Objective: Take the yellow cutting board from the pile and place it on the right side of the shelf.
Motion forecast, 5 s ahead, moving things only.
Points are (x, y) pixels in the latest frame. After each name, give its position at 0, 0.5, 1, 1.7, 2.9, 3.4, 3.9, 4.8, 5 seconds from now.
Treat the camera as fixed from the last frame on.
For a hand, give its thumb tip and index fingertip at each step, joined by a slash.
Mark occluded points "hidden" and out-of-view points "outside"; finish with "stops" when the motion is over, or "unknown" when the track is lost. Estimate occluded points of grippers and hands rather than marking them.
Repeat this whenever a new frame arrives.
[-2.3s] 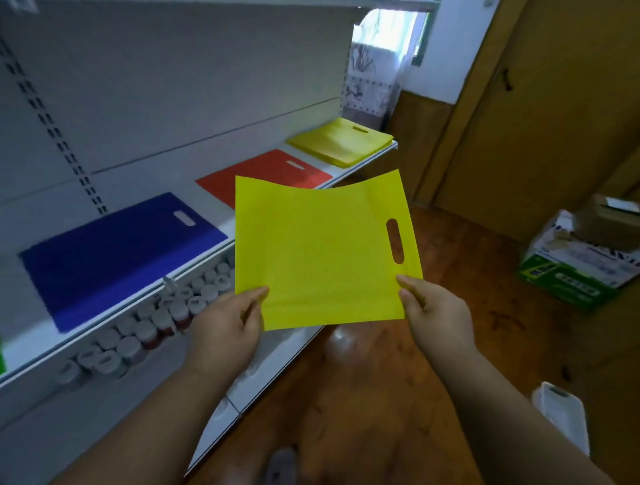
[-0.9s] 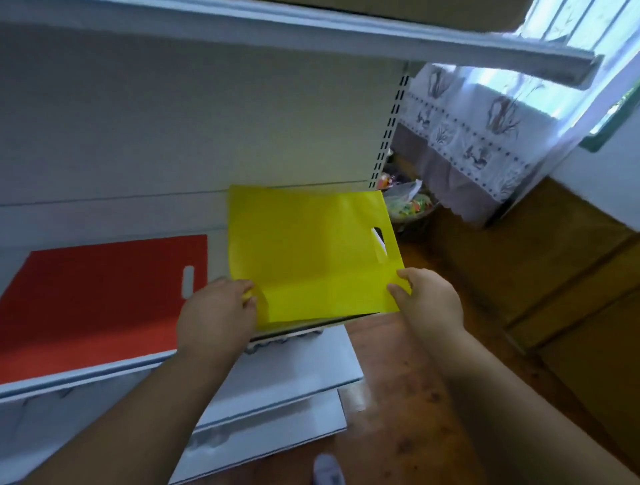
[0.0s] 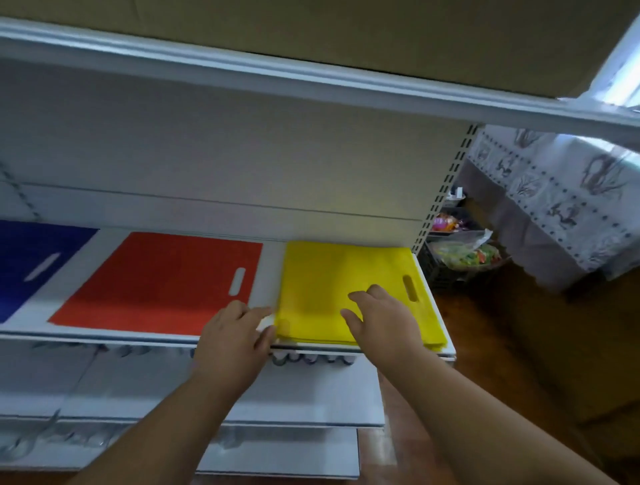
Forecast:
yellow cutting board sheet: hidden outside outside outside outside outside outside (279, 325) (302, 289)
left hand: (270, 328)/(266, 315) outside outside outside outside outside outside (197, 337)/(218, 327) (231, 303)/(245, 298)
right hand: (344, 307)/(350, 294) outside outside outside outside outside outside (347, 437)/(364, 423) (374, 368)/(390, 357)

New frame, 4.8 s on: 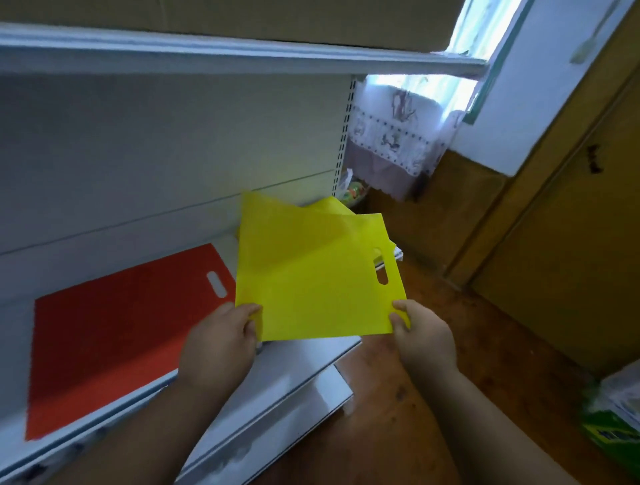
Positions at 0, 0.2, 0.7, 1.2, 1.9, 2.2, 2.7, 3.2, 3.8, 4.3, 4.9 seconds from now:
yellow cutting board sheet: (315, 273) (309, 246) (314, 238) (319, 241) (257, 247) stops
left hand: (248, 323)/(256, 308) (253, 285)/(258, 277) (285, 296)/(284, 292) (296, 288)/(291, 285) outside unknown
right hand: (394, 315)/(395, 303) (380, 271)/(383, 260) (374, 232)/(373, 227) (360, 233)/(356, 229) outside unknown

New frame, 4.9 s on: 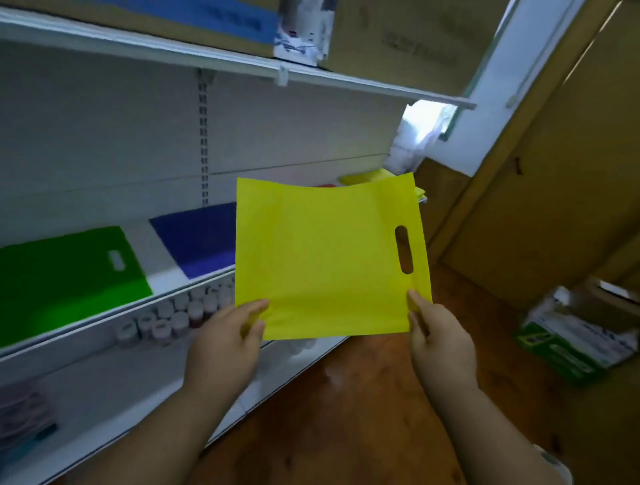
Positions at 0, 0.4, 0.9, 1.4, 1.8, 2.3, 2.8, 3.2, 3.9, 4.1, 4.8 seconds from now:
yellow cutting board sheet: (330, 260) (399, 253) (451, 220) (417, 201) (396, 187) (383, 193) stops
left hand: (261, 322)/(266, 300) (361, 290)/(363, 274) (416, 235)/(419, 227) (414, 213)/(411, 207) (397, 193)/(392, 191) (388, 206)/(388, 205) (389, 203)/(381, 204) (358, 244)/(343, 230) (178, 380)/(140, 384) (47, 464)/outside outside
right hand: (411, 316)/(413, 288) (468, 297)/(467, 279) (501, 254)/(501, 243) (464, 215)/(459, 208) (436, 186)/(435, 182) (418, 187)/(417, 188) (395, 184)/(388, 181) (352, 198)/(338, 188) (131, 288)/(100, 287) (9, 340)/outside outside

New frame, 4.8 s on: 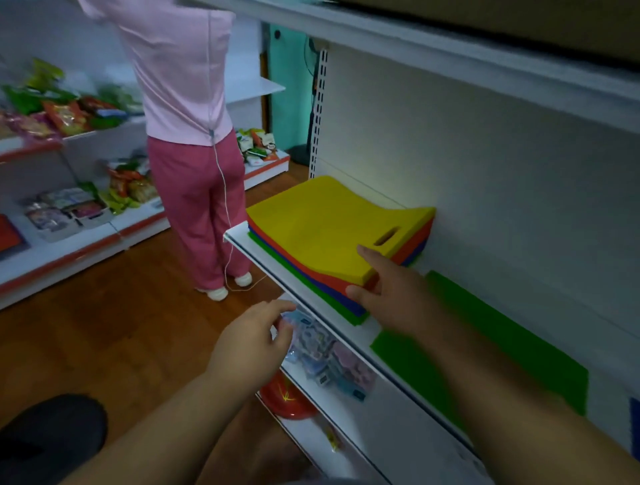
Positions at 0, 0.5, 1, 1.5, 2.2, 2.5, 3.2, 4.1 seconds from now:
yellow cutting board sheet: (335, 225) (353, 259) (452, 415) hidden hidden hidden hidden hidden
left hand: (291, 321)/(298, 301) (267, 261)/(269, 269) (329, 392)/(342, 383) outside unknown
right hand: (347, 288)/(359, 246) (380, 312)/(378, 297) outside unknown

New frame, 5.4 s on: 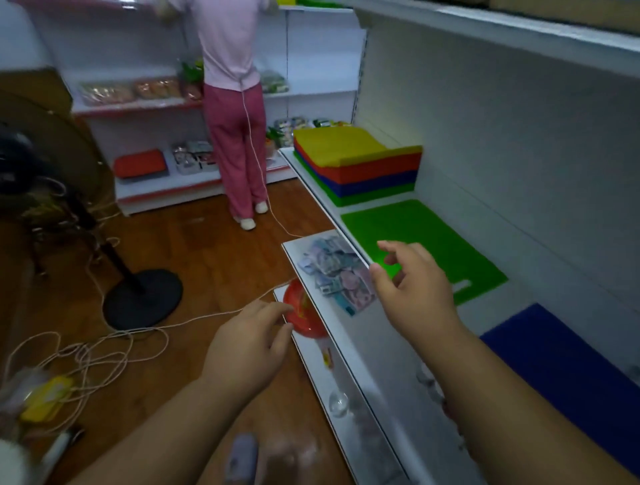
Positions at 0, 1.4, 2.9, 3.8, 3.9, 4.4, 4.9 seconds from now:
yellow cutting board sheet: (350, 146) (313, 145) hidden hidden hidden hidden hidden
left hand: (292, 322)/(294, 304) (281, 156)/(286, 154) outside unknown
right hand: (373, 262)/(377, 238) (322, 179)/(336, 172) unknown

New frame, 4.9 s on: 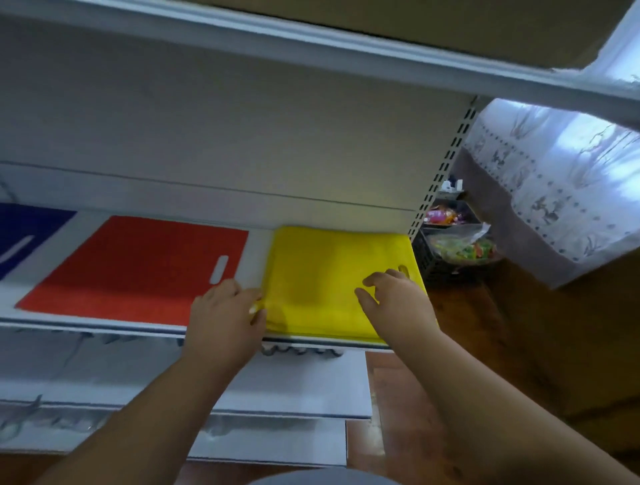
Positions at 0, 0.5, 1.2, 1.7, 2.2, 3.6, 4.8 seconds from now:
yellow cutting board sheet: outside outside outside outside outside outside (309, 354)
left hand: (260, 314)/(256, 301) outside outside outside outside outside (146, 380)/(175, 365)
right hand: (357, 285)/(362, 279) outside outside outside outside outside outside

